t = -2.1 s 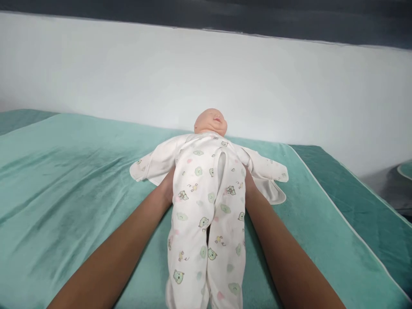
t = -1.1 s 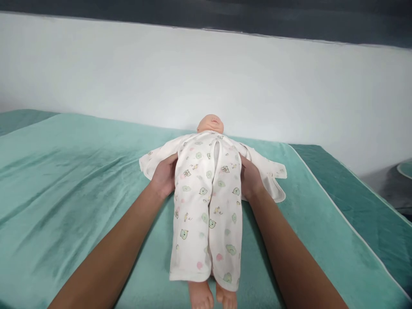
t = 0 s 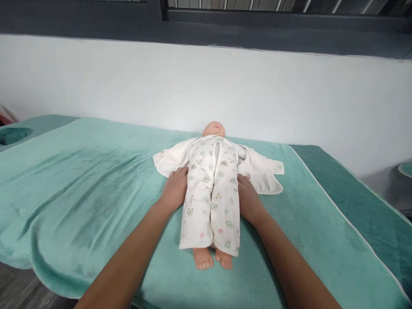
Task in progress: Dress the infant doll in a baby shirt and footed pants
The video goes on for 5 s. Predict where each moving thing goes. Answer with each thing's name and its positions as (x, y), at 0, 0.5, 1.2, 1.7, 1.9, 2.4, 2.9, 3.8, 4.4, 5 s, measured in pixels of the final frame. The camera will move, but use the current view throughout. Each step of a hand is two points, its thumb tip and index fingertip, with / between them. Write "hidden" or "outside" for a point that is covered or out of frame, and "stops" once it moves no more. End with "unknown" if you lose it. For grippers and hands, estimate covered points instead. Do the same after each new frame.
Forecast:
white printed baby pants: (212, 192) (211, 192) (213, 195) (213, 195) (214, 195) (218, 200) (219, 196) (227, 206) (223, 210) (223, 210)
left hand: (192, 181)/(197, 177) (190, 181)/(186, 186) (190, 188)/(188, 195) (182, 225)/(186, 216) (187, 240)/(192, 236) (187, 286)/(198, 281) (230, 266)/(239, 249) (236, 288)/(248, 288) (180, 243)/(181, 248) (205, 184)/(203, 168)
right hand: (227, 189)/(224, 188) (230, 189)/(227, 190) (241, 184)/(243, 188) (244, 185)/(251, 195) (245, 183)/(251, 193) (246, 183)/(250, 194) (246, 183)/(249, 194) (246, 183)/(250, 195) (251, 181)/(251, 191) (232, 195)/(227, 195)

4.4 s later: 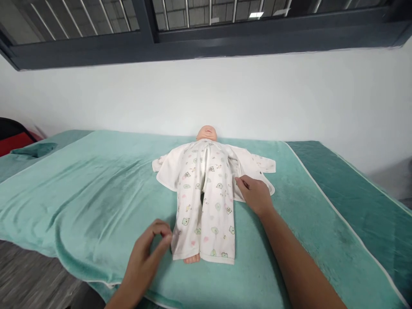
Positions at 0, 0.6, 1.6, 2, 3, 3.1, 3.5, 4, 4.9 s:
white printed baby shirt: (207, 145) (208, 144) (207, 147) (206, 148) (204, 157) (203, 158) (202, 159) (202, 163) (208, 167)
left hand: (169, 233)/(170, 237) (195, 183)/(195, 169) (162, 182)/(165, 181) (164, 176)/(159, 176) (163, 173)/(162, 178) (163, 173)/(161, 181) (171, 162)/(174, 166) (206, 182)/(208, 183) (201, 136)/(204, 139)
right hand: (238, 178)/(240, 188) (221, 192)/(217, 192) (242, 183)/(238, 186) (261, 178)/(266, 185) (216, 181)/(222, 189) (218, 159)/(218, 166) (203, 150)/(205, 143) (195, 150)/(197, 148) (211, 142)/(219, 148)

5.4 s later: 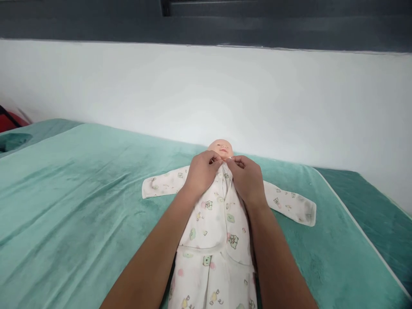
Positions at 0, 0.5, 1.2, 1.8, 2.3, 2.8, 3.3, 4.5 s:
left hand: (221, 160)/(222, 165) (222, 161)/(221, 163) (214, 169)/(222, 165) (207, 174)/(218, 175) (220, 182)/(224, 182) (226, 179)/(226, 183) (218, 181)/(218, 183) (218, 185)/(214, 193)
right hand: (229, 159)/(227, 163) (222, 163)/(223, 164) (226, 169)/(221, 172) (219, 186)/(220, 181) (224, 188)/(229, 193) (229, 183)/(227, 181) (225, 185)/(224, 182) (217, 193)/(216, 183)

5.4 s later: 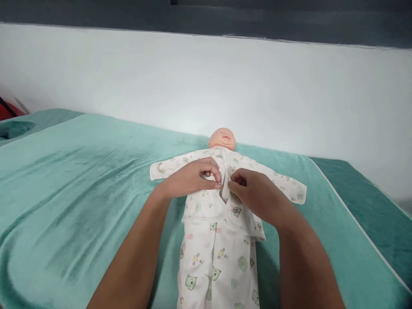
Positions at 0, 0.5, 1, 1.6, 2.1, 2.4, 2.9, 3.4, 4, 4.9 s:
left hand: (223, 185)/(219, 185) (227, 178)/(223, 180) (230, 178)/(226, 181) (231, 179)/(222, 178) (231, 180)/(223, 178) (229, 184)/(223, 178) (226, 187)/(223, 179) (226, 187)/(223, 192) (218, 176)/(216, 188) (222, 159)/(230, 150)
right hand: (234, 185)/(237, 192) (229, 176)/(231, 179) (230, 175)/(230, 180) (229, 176)/(227, 180) (228, 177)/(227, 179) (227, 178)/(224, 179) (230, 179)/(226, 177) (232, 177)/(229, 177) (244, 168)/(241, 166) (226, 161)/(219, 151)

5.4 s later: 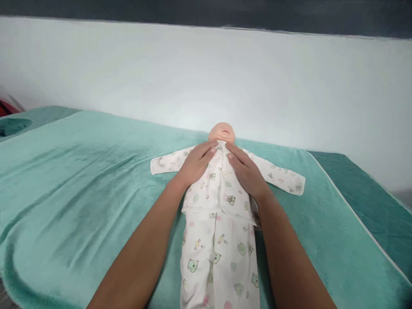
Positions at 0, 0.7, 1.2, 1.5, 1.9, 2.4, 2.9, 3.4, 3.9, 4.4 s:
white printed baby shirt: (220, 179) (220, 175) (221, 175) (220, 177) (220, 177) (220, 177) (220, 177) (220, 177) (220, 177) (224, 170)
white printed baby pants: (219, 257) (219, 257) (219, 257) (219, 257) (219, 257) (213, 254) (214, 252) (213, 255) (215, 255) (215, 244)
left hand: (215, 147)/(221, 142) (156, 167)/(155, 156) (145, 169)/(150, 152) (149, 185)/(157, 172) outside/(193, 299) outside outside outside (177, 203)/(181, 193) (205, 177)/(205, 166)
right hand: (230, 154)/(224, 144) (282, 187)/(288, 177) (281, 194)/(284, 179) (254, 268)/(250, 236) outside outside outside outside (263, 214)/(262, 213) (244, 189)/(239, 188)

